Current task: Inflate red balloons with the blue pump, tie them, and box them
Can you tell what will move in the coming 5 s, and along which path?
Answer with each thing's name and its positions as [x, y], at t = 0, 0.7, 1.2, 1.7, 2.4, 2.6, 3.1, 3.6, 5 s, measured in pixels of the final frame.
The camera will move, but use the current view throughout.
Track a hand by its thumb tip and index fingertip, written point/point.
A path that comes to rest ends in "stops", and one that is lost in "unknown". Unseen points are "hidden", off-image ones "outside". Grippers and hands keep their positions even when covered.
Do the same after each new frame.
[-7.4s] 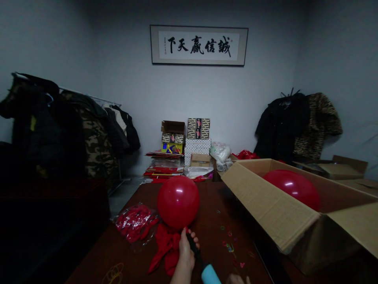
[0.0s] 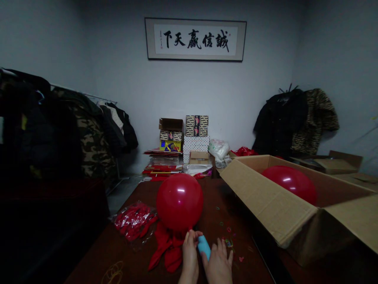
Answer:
inflated red balloon: [180, 203] [199, 199] [190, 195] [190, 195] [183, 195] [189, 196] [187, 196] [195, 198] [197, 188]
thin rubber band: hidden hidden hidden hidden [215, 208] [207, 219] [202, 224] [201, 235] [187, 213]
left hand: [193, 229]/[196, 234] [197, 225]/[203, 229] [197, 220]/[203, 220] [194, 218]/[200, 218] [193, 219]/[199, 217] [195, 221]/[201, 219] [198, 223]/[201, 231] [192, 221]/[196, 228] [185, 216]/[189, 217]
right hand: [205, 251]/[213, 245] [231, 236]/[228, 230] [222, 225]/[220, 224] [222, 219]/[220, 220] [211, 220]/[209, 223] [208, 222]/[207, 226] [205, 224]/[203, 229] [208, 238]/[209, 243] [194, 213]/[189, 211]

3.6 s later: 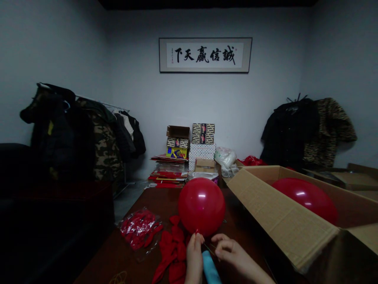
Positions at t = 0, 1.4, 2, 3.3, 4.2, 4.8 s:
inflated red balloon: [202, 207] [206, 198] [211, 220] [206, 221] [203, 225] [199, 225]
thin rubber band: [209, 248] [196, 224] [194, 223] [190, 227] [186, 227] [189, 223]
left hand: [199, 233]/[203, 241] [193, 226]/[197, 228] [188, 228]/[193, 222] [178, 226]/[183, 221] [178, 216]/[176, 224] [182, 225]/[185, 218]
right hand: [216, 252]/[218, 259] [203, 223]/[197, 221] [200, 223]/[196, 223] [204, 228]/[196, 226] [202, 234]/[194, 232] [201, 229]/[194, 227]

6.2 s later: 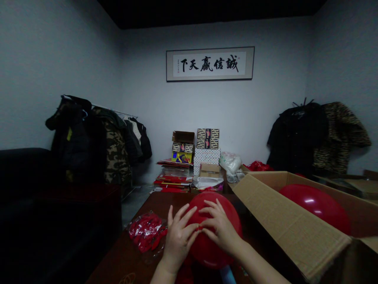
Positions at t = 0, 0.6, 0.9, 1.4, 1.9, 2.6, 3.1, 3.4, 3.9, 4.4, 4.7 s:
inflated red balloon: [214, 229] [194, 229] [198, 227] [205, 230] [199, 224] [214, 232] [212, 229] [216, 230] [211, 219] [203, 209] [202, 213]
thin rubber band: [200, 228] [202, 223] [203, 221] [205, 217] [210, 214] [208, 218] [209, 215] [208, 210] [205, 208] hidden hidden
left hand: [198, 229]/[201, 227] [202, 225]/[205, 221] [204, 225]/[208, 218] [203, 220]/[206, 218] [200, 221]/[204, 223] [201, 220]/[204, 222] [202, 221]/[205, 224] [203, 221]/[205, 226] [201, 219]/[204, 222] [195, 218]/[200, 220] [196, 218]/[198, 215]
right hand: [203, 230]/[200, 228] [200, 226]/[202, 221] [203, 223]/[203, 224] [208, 215]/[209, 218] [219, 207]/[218, 207] [214, 221]/[217, 227] [217, 206]/[216, 207] [214, 199]/[215, 210] [205, 212]/[206, 197] [203, 217]/[197, 211] [202, 214]/[201, 215]

